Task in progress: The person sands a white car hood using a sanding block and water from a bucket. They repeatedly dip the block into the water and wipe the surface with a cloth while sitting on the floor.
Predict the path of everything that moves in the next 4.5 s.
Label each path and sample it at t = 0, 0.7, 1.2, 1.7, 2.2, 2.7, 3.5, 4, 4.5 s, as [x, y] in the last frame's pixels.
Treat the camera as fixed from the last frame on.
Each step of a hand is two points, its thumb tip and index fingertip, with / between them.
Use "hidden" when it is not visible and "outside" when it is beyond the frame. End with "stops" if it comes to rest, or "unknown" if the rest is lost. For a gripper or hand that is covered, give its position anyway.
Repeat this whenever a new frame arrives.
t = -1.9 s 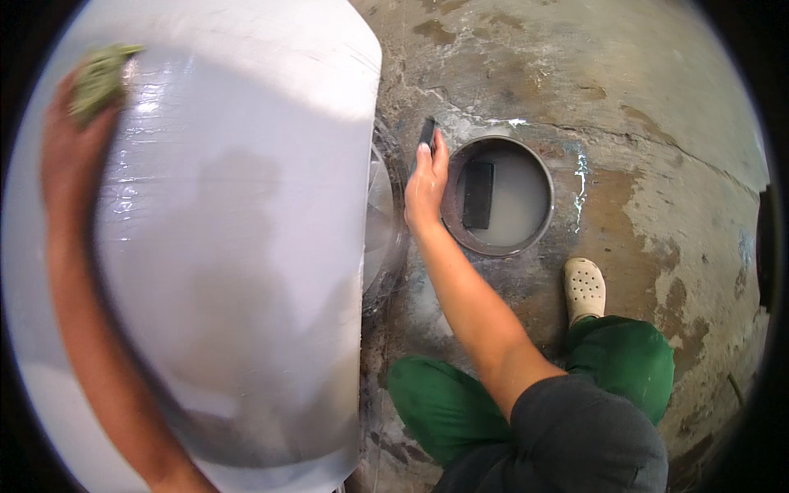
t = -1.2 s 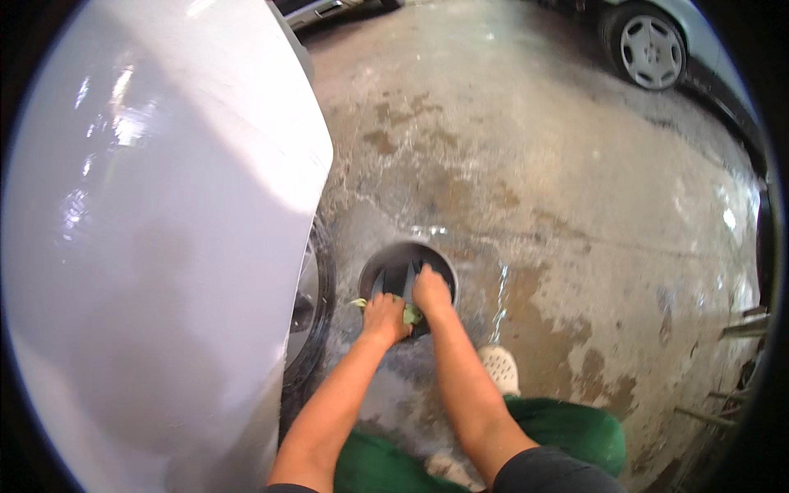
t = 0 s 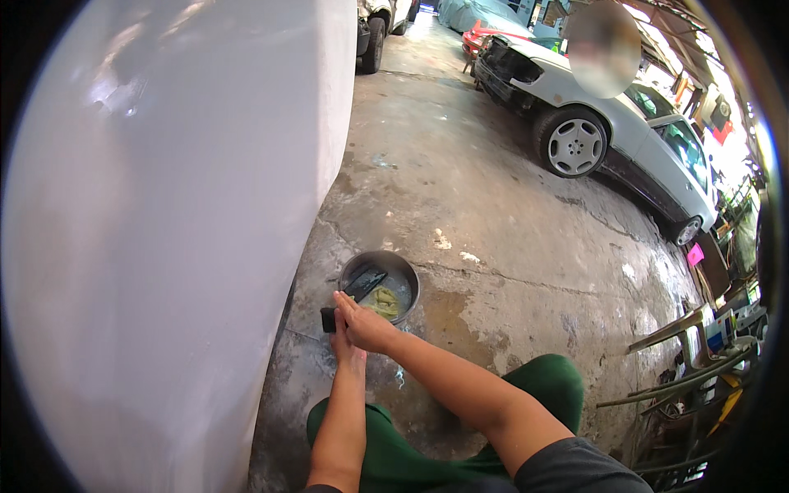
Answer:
sanding block: [333, 319] [337, 318] [329, 272] [320, 208] [269, 186] [284, 195] [277, 146] [266, 232] [201, 284]
dark sandpaper sheet: [332, 319] [335, 314] [328, 270] [320, 208] [269, 186] [284, 195] [277, 146] [266, 232] [201, 284]
left hand: [336, 312]/[342, 304] [317, 308]/[316, 308] [386, 309]/[377, 310] [328, 240]/[334, 215] [267, 221]/[290, 189] [273, 191]/[289, 178] [269, 167]/[284, 159] [268, 226]/[277, 223] [206, 291]/[226, 252]
right hand: [347, 327]/[338, 296] [393, 261]/[400, 251] [377, 265]/[384, 256] [385, 269]/[385, 256] [386, 270]/[379, 256] stops

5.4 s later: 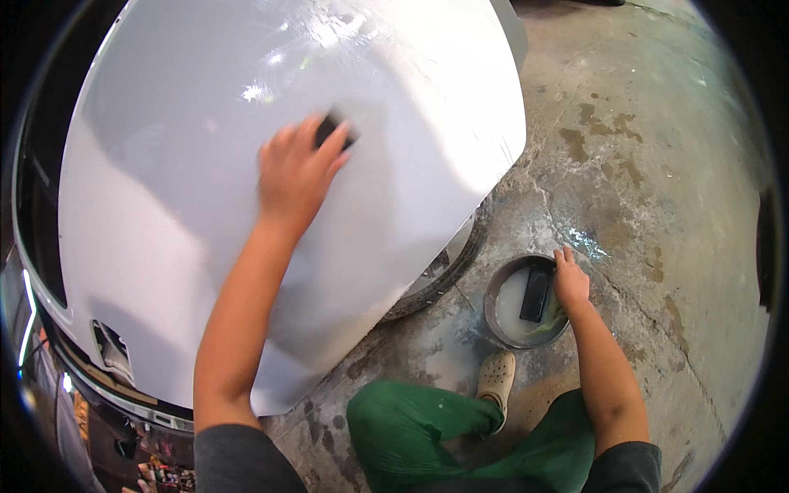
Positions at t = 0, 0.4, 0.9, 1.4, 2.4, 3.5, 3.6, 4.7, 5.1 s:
sanding block: [328, 134] [355, 89] [311, 168] [277, 193] [240, 253] [266, 146] [263, 161] [226, 267] [215, 237]
dark sandpaper sheet: [328, 134] [355, 89] [311, 168] [277, 193] [240, 253] [266, 146] [263, 161] [226, 267] [215, 237]
left hand: [331, 167]/[334, 138] [353, 123]/[363, 92] [319, 193]/[321, 166] [293, 211]/[292, 184] [258, 261]/[253, 240] [275, 186]/[273, 155] [271, 202]/[269, 173] [243, 268]/[239, 248] [235, 241]/[230, 219]

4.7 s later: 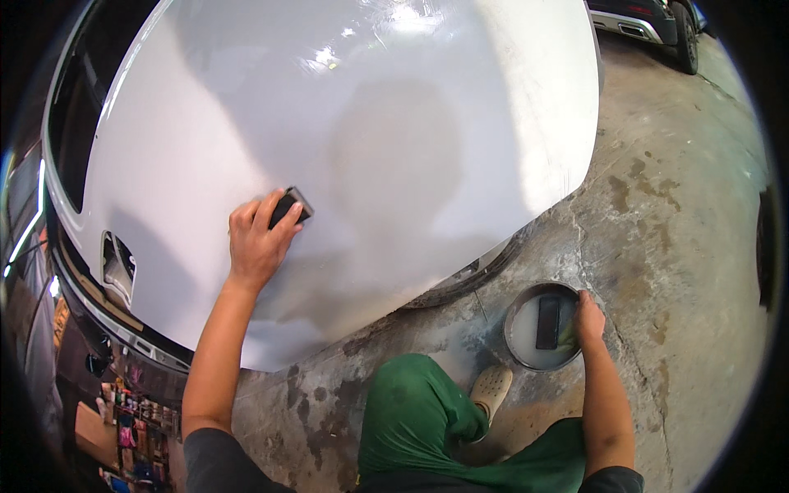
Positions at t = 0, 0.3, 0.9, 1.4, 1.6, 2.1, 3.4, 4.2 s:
sanding block: [285, 210] [285, 177] [280, 159] [318, 137] [337, 144] [400, 120] [422, 109] [399, 146]
dark sandpaper sheet: [285, 210] [285, 177] [280, 159] [318, 137] [337, 144] [400, 120] [422, 109] [399, 146]
left hand: [301, 216]/[307, 195] [303, 187]/[308, 163] [294, 183]/[294, 154] [323, 164]/[330, 139] [343, 170]/[354, 144] [395, 147]/[413, 123] [417, 136]/[437, 113] [407, 162]/[426, 139]

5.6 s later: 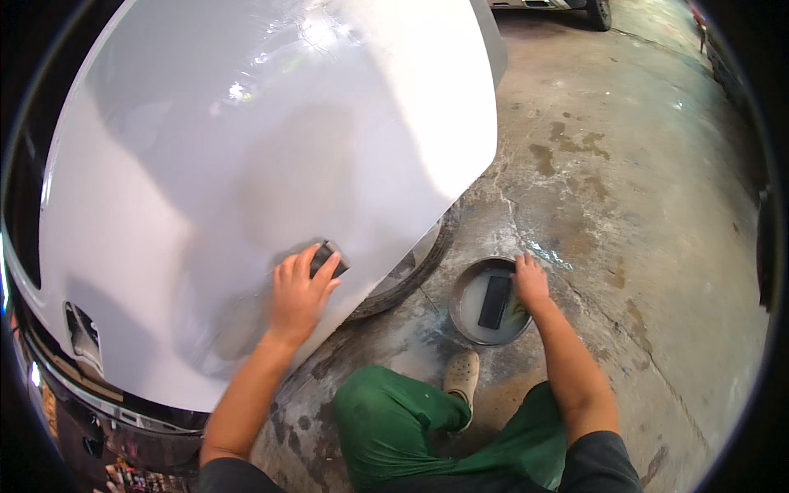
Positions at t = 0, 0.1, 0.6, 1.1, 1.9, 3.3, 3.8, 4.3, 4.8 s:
sanding block: [324, 261] [363, 244] [494, 263] [519, 260] [518, 275] [498, 260] [485, 271] [485, 271] [471, 288]
dark sandpaper sheet: [324, 261] [363, 244] [488, 257] [498, 257] [477, 229] [492, 261] [493, 270] [485, 271] [471, 288]
left hand: [333, 281]/[332, 254] [370, 258]/[360, 230] [485, 242]/[480, 228] [486, 260]/[467, 232] [449, 235]/[450, 229] [480, 261]/[489, 265] [477, 257]/[484, 253] [476, 278]/[483, 285] [477, 353]/[469, 341]
right hand: [512, 273]/[516, 258] [496, 274]/[503, 253] [498, 277]/[490, 275] [523, 267]/[520, 262] [540, 261]/[522, 272] [485, 287]/[514, 255] [510, 265]/[505, 255] [487, 291]/[503, 266] [472, 295]/[475, 290]

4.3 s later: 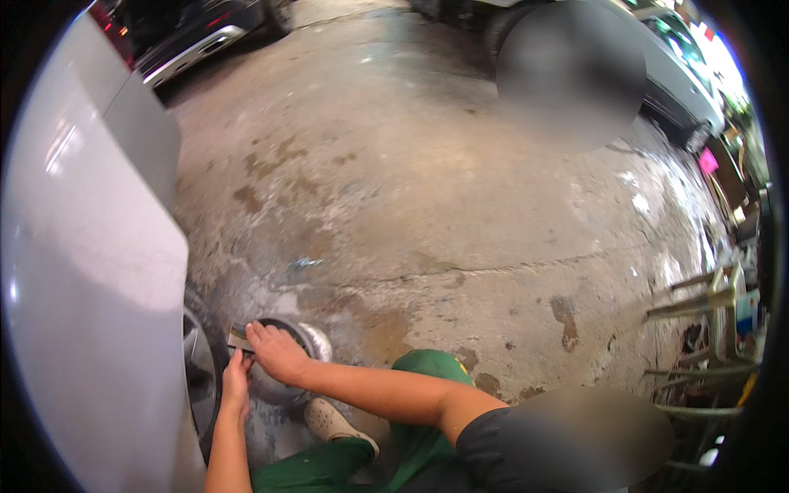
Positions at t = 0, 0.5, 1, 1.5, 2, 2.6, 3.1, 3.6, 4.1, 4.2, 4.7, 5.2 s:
sanding block: [244, 339] [258, 354] [264, 347] [254, 378] [162, 334] [61, 234] [57, 375] [92, 363] [84, 318] [103, 426] [104, 319] [96, 331]
dark sandpaper sheet: [244, 339] [258, 354] [264, 347] [254, 378] [162, 334] [61, 234] [57, 375] [92, 363] [84, 318] [103, 426] [104, 319] [96, 331]
round metal bucket: [284, 357] [275, 359] [280, 353] [279, 385] [273, 395] stops
left hand: [243, 350]/[257, 349] [310, 398]/[296, 393] [309, 392]/[304, 391] [328, 406]/[316, 406] [301, 394]/[297, 395] [307, 399]/[299, 392] [296, 398]/[283, 388] [305, 402]/[291, 391] [314, 409]/[303, 389] [308, 408]/[298, 389] stops
right hand: [258, 354]/[252, 325] [262, 360]/[263, 352] [268, 356]/[275, 348] [259, 388]/[265, 376] [159, 350]/[156, 315] [68, 262]/[60, 234] [70, 351]/[52, 342] [102, 379]/[84, 373] [101, 355]/[84, 337] [108, 402]/[88, 397] [120, 364]/[103, 350] [115, 368]/[98, 352]

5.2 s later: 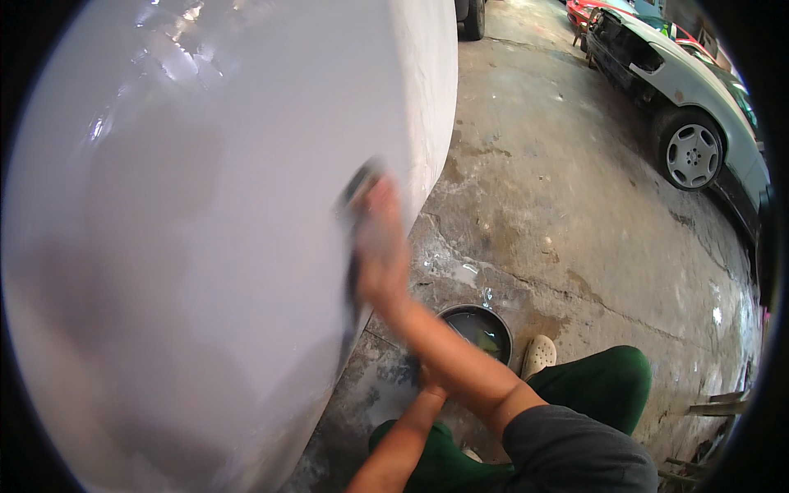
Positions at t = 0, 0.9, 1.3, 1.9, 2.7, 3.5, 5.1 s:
sanding block: [361, 189] [301, 249] [283, 154] [239, 101] [225, 180] [291, 314] [374, 145]
dark sandpaper sheet: [361, 189] [301, 249] [283, 154] [239, 101] [225, 180] [291, 314] [374, 145]
right hand: [351, 246]/[346, 213] [322, 244]/[300, 233] [307, 193]/[268, 178] [282, 156]/[236, 130] [308, 152]/[281, 118] [320, 285]/[304, 267] [344, 207]/[350, 170]

